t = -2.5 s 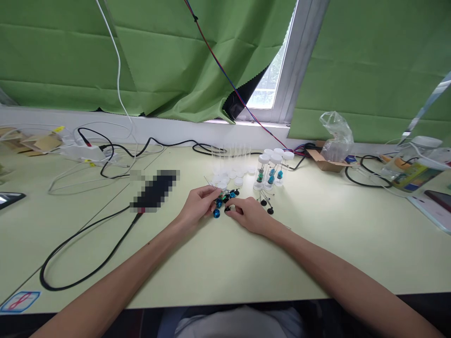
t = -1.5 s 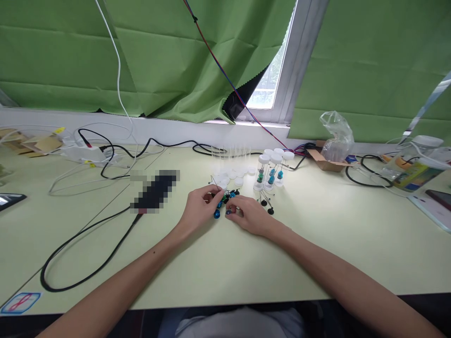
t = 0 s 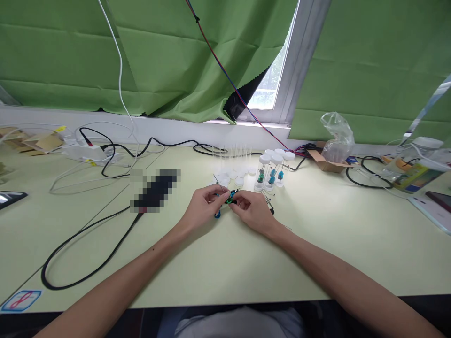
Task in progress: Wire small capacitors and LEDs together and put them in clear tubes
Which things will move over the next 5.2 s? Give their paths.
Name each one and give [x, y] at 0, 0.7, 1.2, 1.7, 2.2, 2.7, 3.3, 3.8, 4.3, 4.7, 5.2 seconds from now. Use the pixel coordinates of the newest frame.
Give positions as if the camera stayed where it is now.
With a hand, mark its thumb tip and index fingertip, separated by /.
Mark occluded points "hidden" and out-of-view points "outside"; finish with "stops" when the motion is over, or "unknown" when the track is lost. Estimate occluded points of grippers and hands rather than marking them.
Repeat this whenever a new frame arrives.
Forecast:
green LED with wire leads: [228, 201] [229, 199] [227, 196] [227, 194] stops
right hand: [232, 204]/[231, 204] [231, 202]/[233, 202] [230, 205]/[232, 199] [231, 202]/[232, 198] [228, 202]/[233, 199] [229, 201]/[233, 200] [233, 197]/[233, 202] [237, 190]/[235, 203] [236, 187]/[233, 201] [237, 187]/[233, 198] [236, 193]/[233, 196]

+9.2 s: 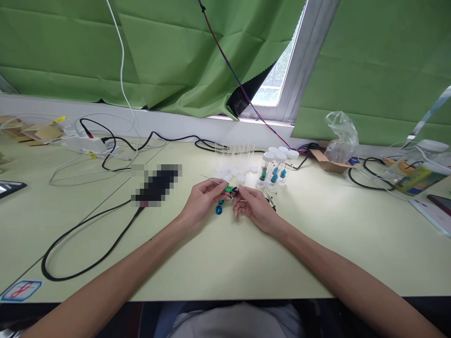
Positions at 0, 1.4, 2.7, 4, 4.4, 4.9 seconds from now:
left hand: [230, 184]/[229, 186] [225, 186]/[230, 187] [220, 180]/[229, 186] stops
right hand: [238, 186]/[235, 198] [238, 187]/[239, 191] stops

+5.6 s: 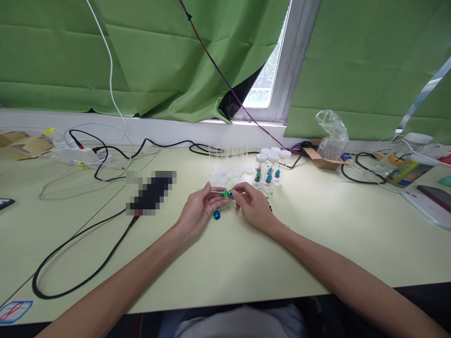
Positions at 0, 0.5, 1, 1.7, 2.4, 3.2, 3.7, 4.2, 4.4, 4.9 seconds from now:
left hand: [211, 183]/[223, 189] [221, 183]/[226, 194] [227, 200]/[227, 192] [228, 203]/[231, 202] [227, 201]/[231, 199] [227, 203]/[229, 200] stops

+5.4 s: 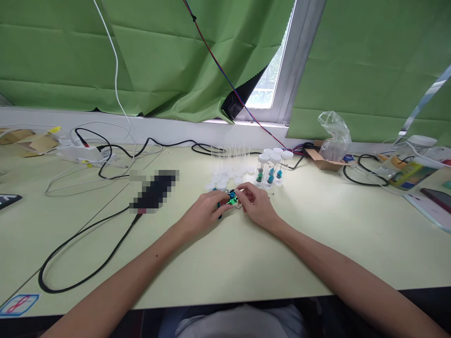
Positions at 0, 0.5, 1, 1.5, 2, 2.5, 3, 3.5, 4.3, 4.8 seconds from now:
left hand: [231, 204]/[230, 207] [230, 202]/[229, 208] [228, 200]/[229, 204] [230, 199]/[229, 204] [232, 197]/[228, 208] [232, 198]/[229, 211] [232, 195]/[225, 212] stops

